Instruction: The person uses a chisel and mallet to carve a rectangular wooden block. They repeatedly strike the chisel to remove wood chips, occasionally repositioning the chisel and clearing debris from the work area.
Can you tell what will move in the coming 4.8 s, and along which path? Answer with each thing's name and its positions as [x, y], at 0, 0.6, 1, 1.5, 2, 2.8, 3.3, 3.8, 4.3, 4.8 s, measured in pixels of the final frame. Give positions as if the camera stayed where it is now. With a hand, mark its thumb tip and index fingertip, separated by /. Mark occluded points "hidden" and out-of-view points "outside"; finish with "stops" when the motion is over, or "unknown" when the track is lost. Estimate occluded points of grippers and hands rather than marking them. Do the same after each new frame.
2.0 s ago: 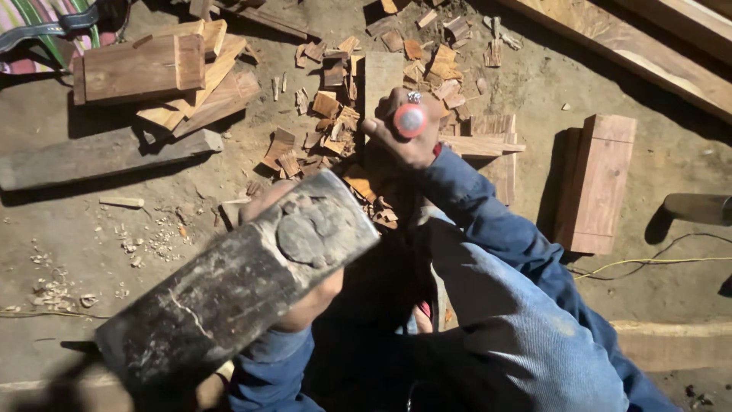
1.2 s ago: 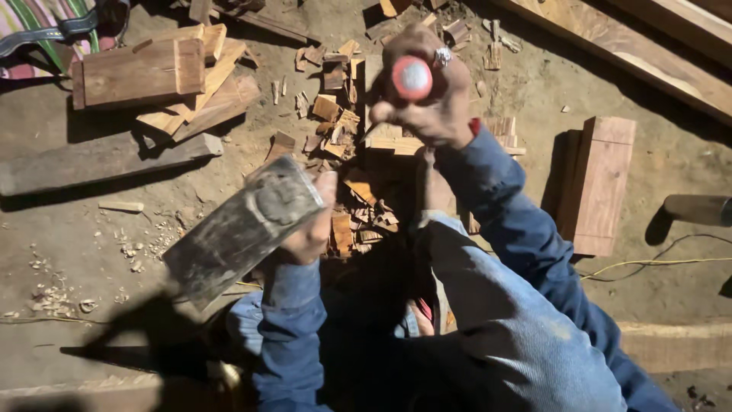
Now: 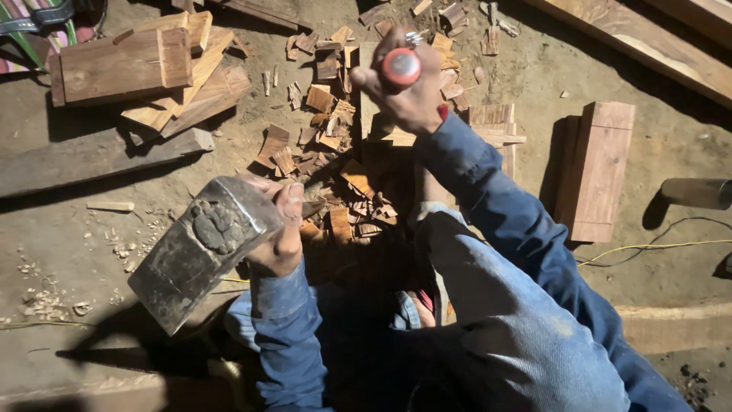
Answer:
steel hammer with dark handle: [208, 252] [198, 254] [209, 221] [46, 185] [86, 214] [8, 166] [24, 300] [186, 196] [245, 315] [257, 358]
red-handled chisel: [400, 68] [407, 63] [397, 85] [378, 97] [401, 92] [391, 92] [375, 117] [394, 108] [518, 132] [501, 132]
left hand: [292, 192]/[262, 187] [283, 193]/[251, 188] [308, 183]/[288, 169] [209, 133]/[181, 107] outside [256, 174]/[240, 170] [246, 215]/[207, 198] [304, 183]/[290, 156] [308, 228]/[284, 243] [317, 260]/[290, 278]
right hand: [355, 77]/[382, 68] [354, 70]/[386, 63] [353, 93]/[384, 87] [347, 108]/[374, 102] [369, 95]/[379, 96] [391, 87]/[384, 62] [369, 118]/[362, 104] [374, 115]/[382, 108] [519, 136]/[525, 130] [505, 130]/[512, 128]

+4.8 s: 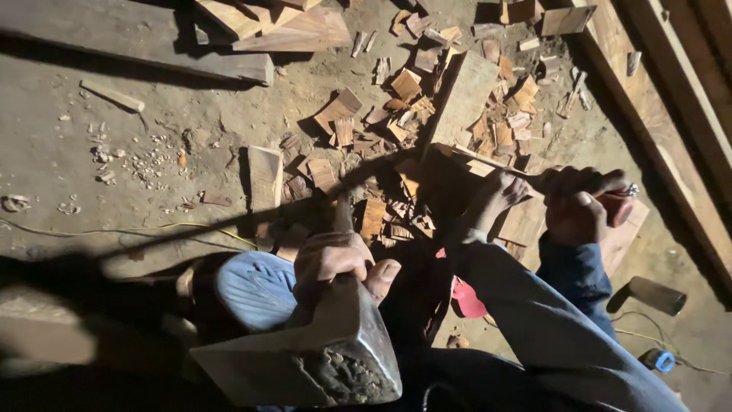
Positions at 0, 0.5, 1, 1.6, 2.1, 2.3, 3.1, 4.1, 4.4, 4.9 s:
steel hammer with dark handle: [320, 343] [320, 337] [306, 310] [330, 312] [337, 314] [343, 312] [325, 276] [397, 158] [393, 201] [269, 209]
red-handled chisel: [578, 197] [557, 208] [624, 153] [583, 154] [566, 159] [575, 162] [495, 154] [479, 156] [529, 141] [624, 110]
left hand: [410, 259]/[383, 269] [418, 254]/[395, 266] [394, 229]/[369, 237] [404, 229]/[381, 234] [407, 234]/[388, 234] [410, 236]/[390, 234] [435, 218]/[396, 206] [442, 196]/[419, 170] [434, 199]/[418, 158] [378, 176]/[362, 173]
right hand: [583, 197]/[590, 198] [544, 181]/[561, 179] [568, 133]/[585, 133] [526, 129]/[548, 141] [513, 130]/[534, 143] [517, 134]/[538, 144] [452, 138]/[475, 146] [434, 137]/[452, 144] [441, 142]/[456, 148] [613, 75]/[603, 93]

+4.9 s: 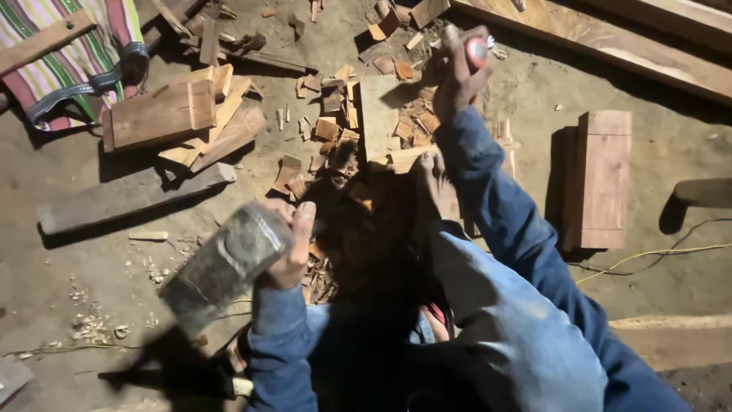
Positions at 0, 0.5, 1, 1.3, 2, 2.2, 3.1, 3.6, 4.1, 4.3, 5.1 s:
steel hammer with dark handle: [226, 265] [213, 311] [203, 305] [208, 297] [231, 240] [301, 137] [366, 130] [369, 131] [376, 146] [367, 121] [370, 147]
red-handled chisel: [471, 55] [428, 78] stops
notched wooden block: [417, 157] [400, 154] [430, 146] [433, 148] [440, 144] [446, 149] [434, 153] stops
left hand: [304, 207]/[290, 211] [272, 248]/[248, 255] [270, 235]/[247, 243] [290, 232]/[274, 233] [307, 249]/[309, 230] [324, 233]/[331, 234] [366, 200]/[371, 210] [369, 199]/[374, 210] [372, 198]/[380, 215] [367, 200]/[374, 219] [372, 193]/[377, 208]
right hand: [457, 30]/[464, 46] [494, 167]/[438, 137] [442, 147]/[447, 120] [442, 148]/[438, 118] [442, 135]/[433, 120] [447, 138]/[437, 120] [430, 154]/[425, 126] [427, 159]/[427, 123] [431, 167]/[434, 129] [432, 171]/[435, 130] [437, 150]/[435, 123]

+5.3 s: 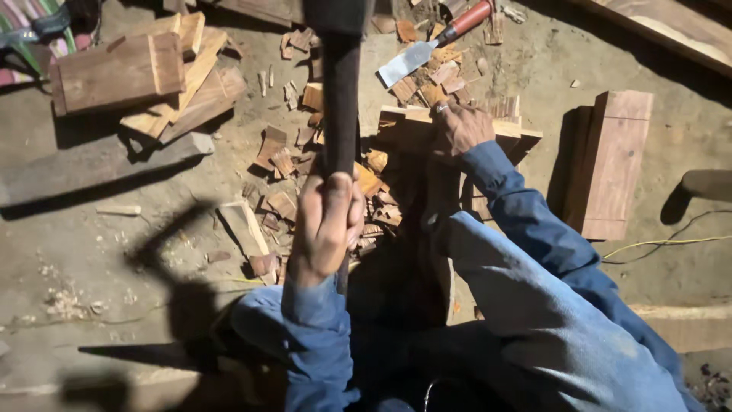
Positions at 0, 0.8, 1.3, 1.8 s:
steel hammer with dark handle: [340, 80] [378, 112] [364, 88] [353, 135]
left hand: [341, 182]/[353, 197] [366, 177]/[373, 198] [356, 185]/[369, 199] [357, 188]/[363, 192]

